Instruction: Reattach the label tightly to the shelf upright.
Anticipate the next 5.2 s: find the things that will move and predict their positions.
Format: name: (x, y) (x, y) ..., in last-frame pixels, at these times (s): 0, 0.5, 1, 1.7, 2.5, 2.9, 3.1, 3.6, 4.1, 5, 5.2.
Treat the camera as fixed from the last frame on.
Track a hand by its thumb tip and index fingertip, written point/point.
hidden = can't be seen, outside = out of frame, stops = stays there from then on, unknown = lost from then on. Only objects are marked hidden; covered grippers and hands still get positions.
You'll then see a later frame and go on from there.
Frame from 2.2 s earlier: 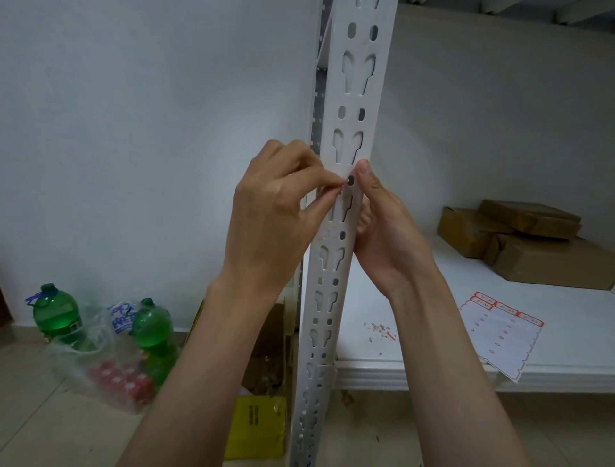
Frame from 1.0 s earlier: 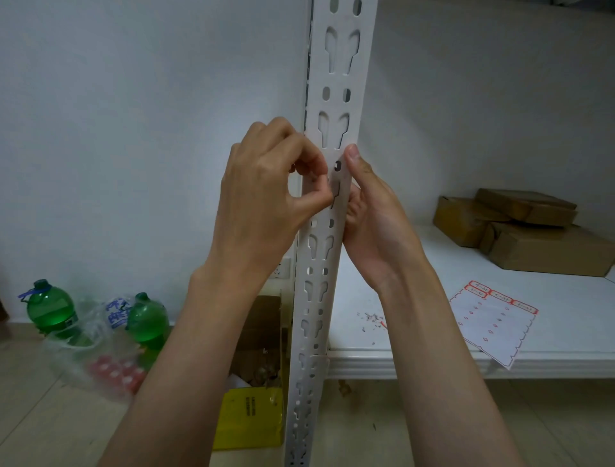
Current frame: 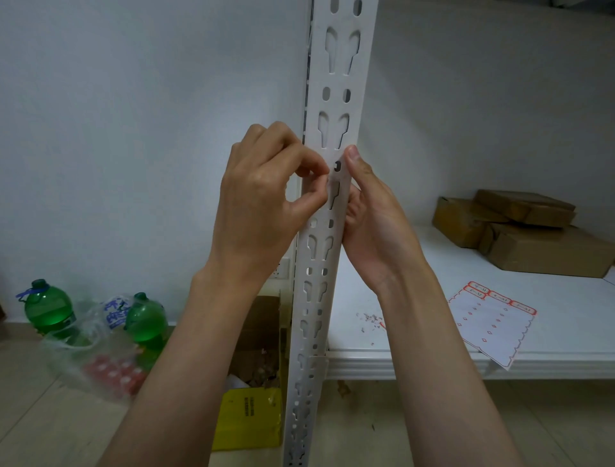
left hand: (320, 167)/(313, 169) (320, 173)/(313, 171) (322, 169)/(311, 158) (322, 174)/(315, 173) (375, 188)/(368, 180) (425, 255)/(435, 251) (426, 296)/(427, 289) (375, 304)/(391, 291) (398, 287)/(397, 277) (305, 162)/(326, 155) (308, 165)/(327, 156)
right hand: (346, 151)/(315, 168) (345, 151)/(317, 168) (347, 150)/(315, 163) (347, 149)/(316, 165) (382, 168)/(358, 172) (410, 228)/(401, 230) (417, 234)/(406, 236) (410, 256)/(403, 257) (404, 253)/(398, 252) (360, 187)/(365, 193) (364, 215)/(365, 219)

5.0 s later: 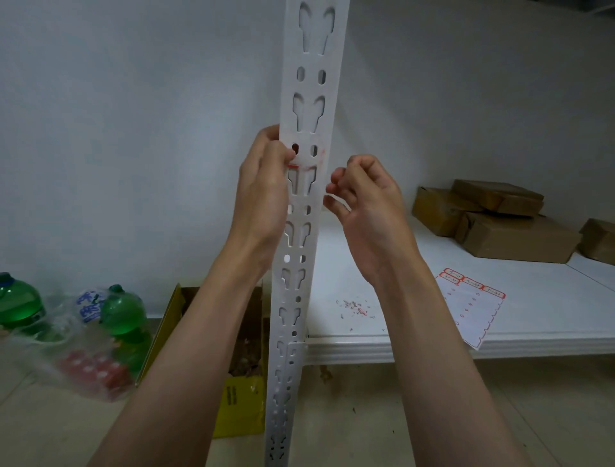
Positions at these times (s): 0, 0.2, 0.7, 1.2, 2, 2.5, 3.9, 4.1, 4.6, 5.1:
left hand: (281, 146)/(303, 140) (284, 150)/(304, 141) (284, 150)/(306, 141) (288, 157)/(306, 139) (261, 127)/(266, 153) (253, 123)/(271, 142) (241, 127)/(273, 143) (255, 135)/(281, 133) (277, 147)/(298, 140) (281, 149)/(301, 137)
right hand: (337, 173)/(342, 179) (342, 202)/(343, 207) (363, 260)/(360, 265) (336, 162)/(321, 141) (280, 143)/(302, 131) (291, 146)/(305, 134) (291, 148)/(306, 133) (317, 149)/(310, 131) (358, 174)/(349, 172) (339, 226)/(343, 228)

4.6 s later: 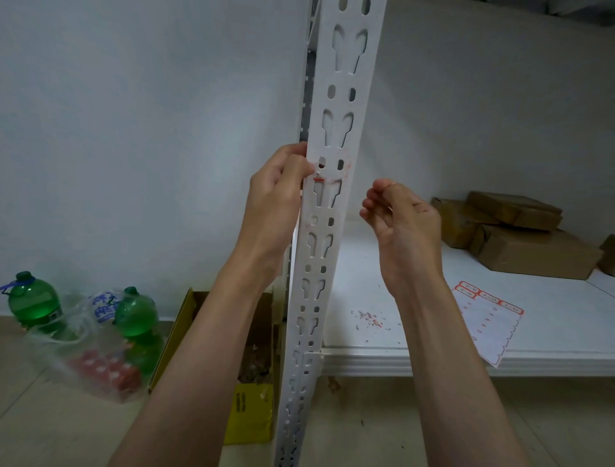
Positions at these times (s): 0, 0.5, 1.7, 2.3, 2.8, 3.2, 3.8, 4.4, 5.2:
left hand: (303, 160)/(322, 153) (306, 162)/(326, 151) (312, 158)/(327, 175) (311, 160)/(322, 180) (313, 159)/(326, 180) (313, 163)/(325, 181) (320, 159)/(331, 172) (313, 155)/(322, 178) (320, 164)/(332, 185)
right hand: (380, 187)/(372, 185) (357, 237)/(361, 239) (358, 153)/(325, 152) (357, 151)/(317, 153) stops

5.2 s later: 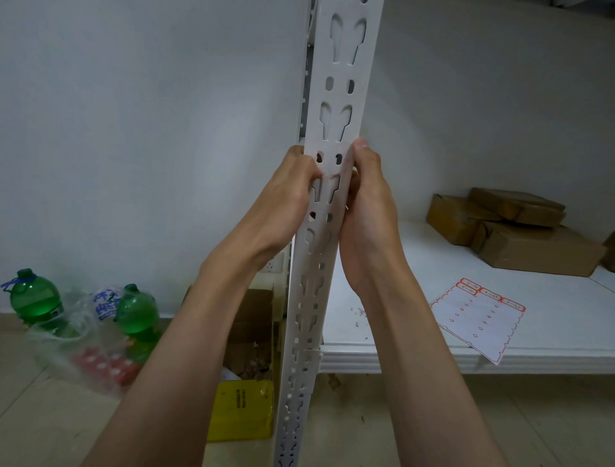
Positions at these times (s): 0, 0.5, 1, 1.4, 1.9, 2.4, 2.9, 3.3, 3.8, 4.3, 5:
left hand: (319, 158)/(332, 180) (313, 160)/(330, 174) (292, 146)/(317, 146) (289, 147)/(316, 151) (291, 147)/(316, 154) (328, 169)/(318, 143) (329, 165)/(321, 137) (324, 165)/(321, 143) (330, 170)/(321, 139) (315, 143)/(318, 145) (416, 170)/(425, 169)
right hand: (357, 144)/(319, 144) (362, 148)/(360, 134) (320, 175)/(328, 164) (326, 173)/(327, 171) (329, 180)/(335, 174) (375, 164)/(380, 157) (374, 176)/(374, 165) (373, 184)/(369, 174) (362, 188)/(359, 181) (370, 193)/(362, 180) (379, 246)/(373, 250)

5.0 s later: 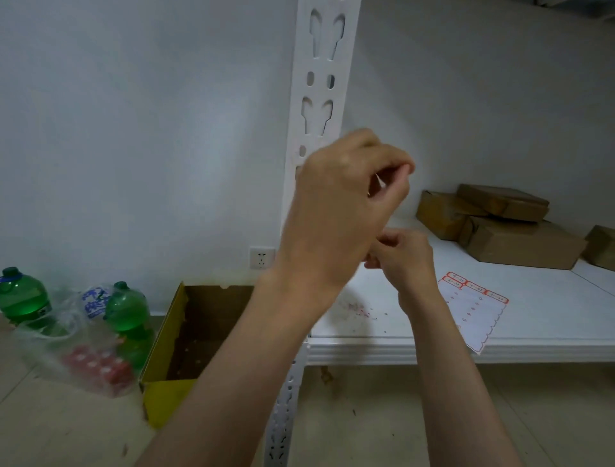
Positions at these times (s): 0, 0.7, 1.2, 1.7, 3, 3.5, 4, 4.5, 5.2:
left hand: (394, 163)/(403, 163) (354, 293)/(366, 295) (379, 282)/(382, 282) (301, 116)/(282, 96) (293, 152)/(310, 142) (295, 160)/(310, 144) (300, 142)/(305, 141) (295, 142)/(306, 136) (295, 140)/(302, 147)
right hand: (364, 240)/(359, 244) (378, 287)/(374, 288) (380, 241)/(378, 238) (348, 152)/(352, 152) (320, 161)/(299, 143) (323, 157)/(300, 142) (325, 157)/(301, 149) (325, 158)/(300, 151) (320, 158)/(298, 151)

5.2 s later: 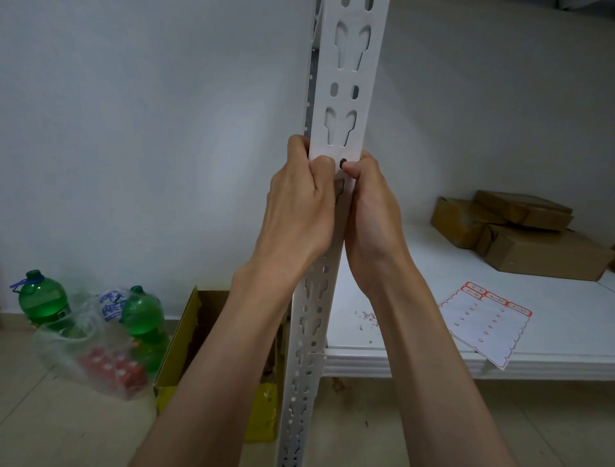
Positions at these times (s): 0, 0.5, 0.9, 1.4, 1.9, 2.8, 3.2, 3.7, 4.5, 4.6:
left hand: (317, 150)/(324, 157) (315, 143)/(322, 157) (314, 153)/(329, 169) (316, 161)/(335, 162) (314, 156)/(333, 163) (305, 167)/(327, 151) (297, 136)/(303, 129) (429, 216)/(427, 229) (368, 196)/(373, 198) (327, 174)/(328, 172)
right hand: (342, 168)/(318, 161) (342, 165)/(319, 159) (341, 168)/(319, 158) (343, 167)/(321, 154) (344, 167)/(321, 155) (355, 161)/(336, 141) (374, 164)/(359, 151) (407, 205)/(390, 205) (403, 191)/(413, 183) (374, 189)/(383, 185)

